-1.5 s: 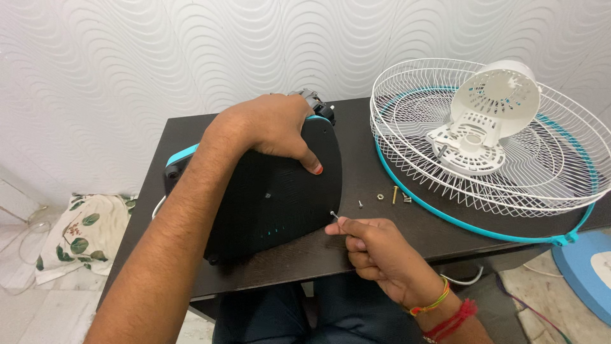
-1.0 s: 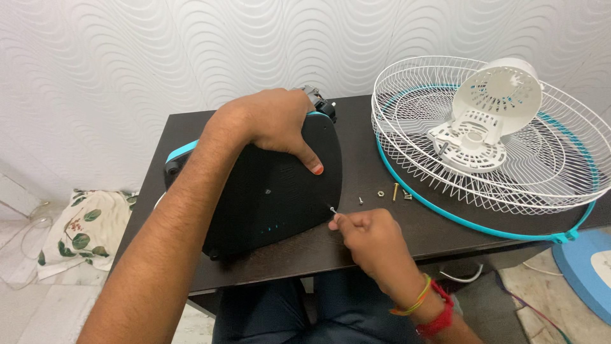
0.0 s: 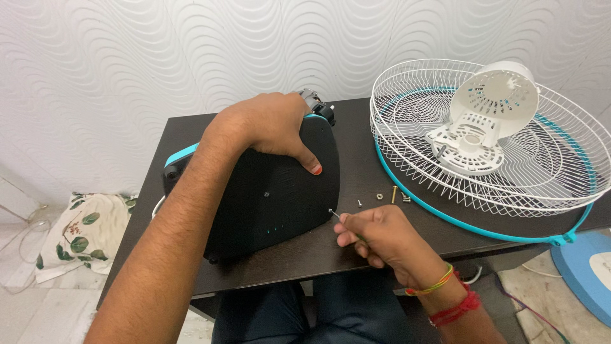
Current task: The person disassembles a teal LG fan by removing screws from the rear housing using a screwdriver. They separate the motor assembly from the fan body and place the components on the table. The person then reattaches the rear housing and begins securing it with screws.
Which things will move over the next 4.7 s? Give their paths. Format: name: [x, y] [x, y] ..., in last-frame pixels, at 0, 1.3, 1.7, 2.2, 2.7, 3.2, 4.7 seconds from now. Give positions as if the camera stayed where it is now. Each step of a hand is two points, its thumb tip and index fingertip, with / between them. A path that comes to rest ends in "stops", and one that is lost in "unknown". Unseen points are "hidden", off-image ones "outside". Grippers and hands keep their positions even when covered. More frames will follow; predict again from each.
right hand: [345, 219]/[341, 233] [338, 220]/[337, 234] [335, 227]/[342, 227] [338, 222]/[336, 235] [335, 221]/[334, 230] [335, 225]/[340, 227] [345, 221]/[345, 244]

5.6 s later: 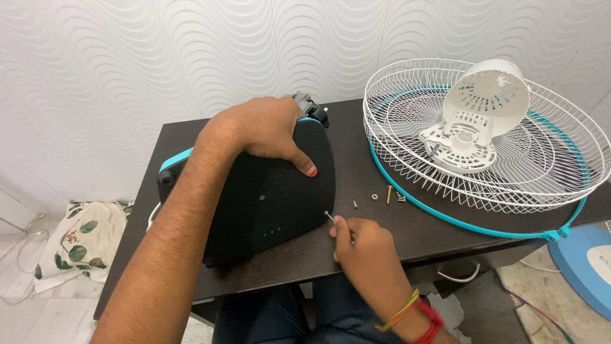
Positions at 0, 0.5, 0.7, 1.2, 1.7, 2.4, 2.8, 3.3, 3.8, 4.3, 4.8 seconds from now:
green-handled screwdriver: [336, 223] [335, 219] [331, 217] [335, 218] [331, 217] [349, 234] [350, 233] [351, 234] [350, 235] [348, 230] [345, 232]

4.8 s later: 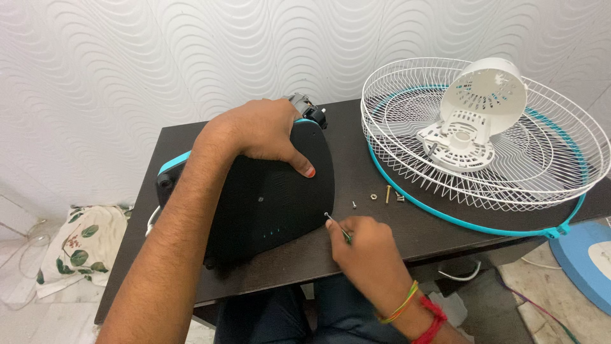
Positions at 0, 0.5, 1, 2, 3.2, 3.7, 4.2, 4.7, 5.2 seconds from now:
green-handled screwdriver: [344, 232] [331, 220] [345, 233] [346, 233] [342, 236] [344, 237] [347, 238] [350, 234] [355, 224]
right hand: [332, 223]/[335, 234] [333, 227]/[331, 236] [332, 228]/[334, 225] [334, 227]/[337, 230] [331, 227]/[333, 222] [334, 232]/[334, 229] [335, 233]/[337, 238] [339, 233]/[342, 227] [331, 219]/[339, 223]

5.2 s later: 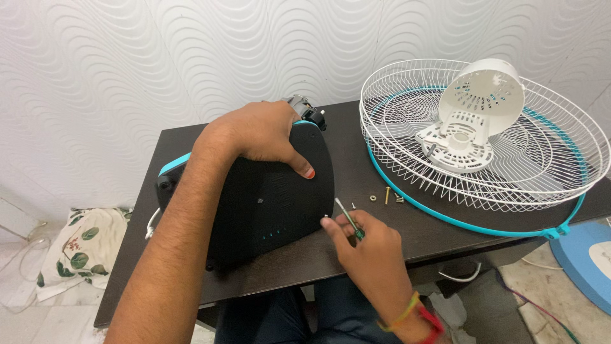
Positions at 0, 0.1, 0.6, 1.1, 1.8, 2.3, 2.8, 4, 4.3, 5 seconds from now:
green-handled screwdriver: [354, 226] [353, 228] [336, 232] [347, 255] [349, 238] [348, 240] [348, 239] [349, 241] [351, 239] [353, 238]
right hand: [330, 222]/[338, 225] [343, 226]/[340, 225] [333, 234]/[329, 251] [335, 227]/[322, 246] [330, 227]/[338, 236] [332, 232]/[337, 231] [331, 230]/[336, 229] [334, 229]/[336, 233] [333, 230]/[338, 229] [339, 232]/[342, 225]

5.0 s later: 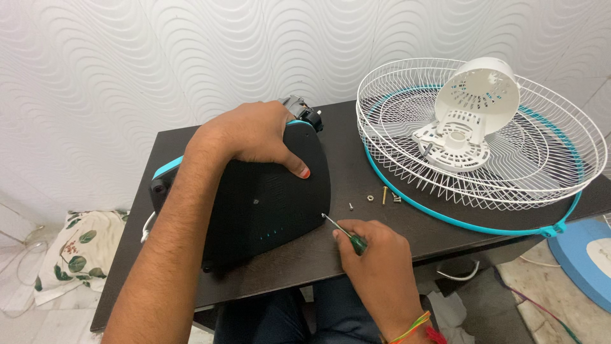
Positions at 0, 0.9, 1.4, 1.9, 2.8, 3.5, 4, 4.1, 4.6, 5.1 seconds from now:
green-handled screwdriver: [351, 238] [341, 220] [339, 221] [338, 222] [392, 217] [388, 213] [396, 191] [374, 192] [324, 202] [324, 199]
small silver screw: [323, 215] hidden hidden hidden [368, 215] [357, 208] stops
left hand: [299, 183]/[277, 152] [301, 183]/[274, 151] [300, 184]/[274, 154] [300, 184]/[275, 151] [302, 177]/[280, 143] [326, 133]/[284, 113] [128, 155]/[101, 115] [170, 200]/[129, 152] [222, 212]/[190, 177] [235, 216]/[194, 195]
right hand: [337, 232]/[339, 225] [321, 218]/[327, 225] [320, 215]/[327, 218] [323, 221]/[325, 220] [367, 218]/[376, 212] [360, 212]/[370, 207] [388, 197]/[394, 186] [368, 199]/[372, 188] [315, 205]/[312, 186] [318, 206]/[318, 188]

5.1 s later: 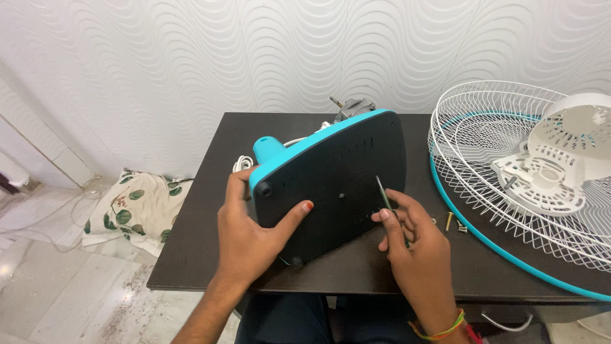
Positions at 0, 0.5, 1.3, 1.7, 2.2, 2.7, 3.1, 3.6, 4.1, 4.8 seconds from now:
teal fan base with black bottom plate: [330, 183] [341, 180] [346, 161] [350, 162] [344, 156] [330, 151] [335, 145] [331, 170] stops
green-handled screwdriver: [390, 209] [394, 223] [333, 190] [325, 206] [330, 203] [331, 198] [321, 196] [344, 217] [350, 216] [329, 217]
grey metal fan motor: [356, 109] [356, 109] [356, 109] [362, 120] [333, 116] [290, 113] [283, 107] stops
left hand: [306, 208]/[268, 178] [326, 203]/[295, 160] [351, 112]/[352, 66] [367, 140]/[374, 104] [344, 132]/[334, 98] [306, 120]/[283, 89] [332, 81]/[348, 93] [361, 114]/[364, 109] [305, 207]/[277, 134] [301, 197]/[281, 142]
right hand: [383, 215]/[384, 197] [390, 215]/[381, 209] [258, 228]/[333, 114] [277, 223]/[322, 144] [295, 215]/[325, 140] [293, 218]/[315, 142] [280, 212]/[310, 138] [328, 213]/[332, 200] [329, 206]/[328, 196] [309, 212]/[304, 197]

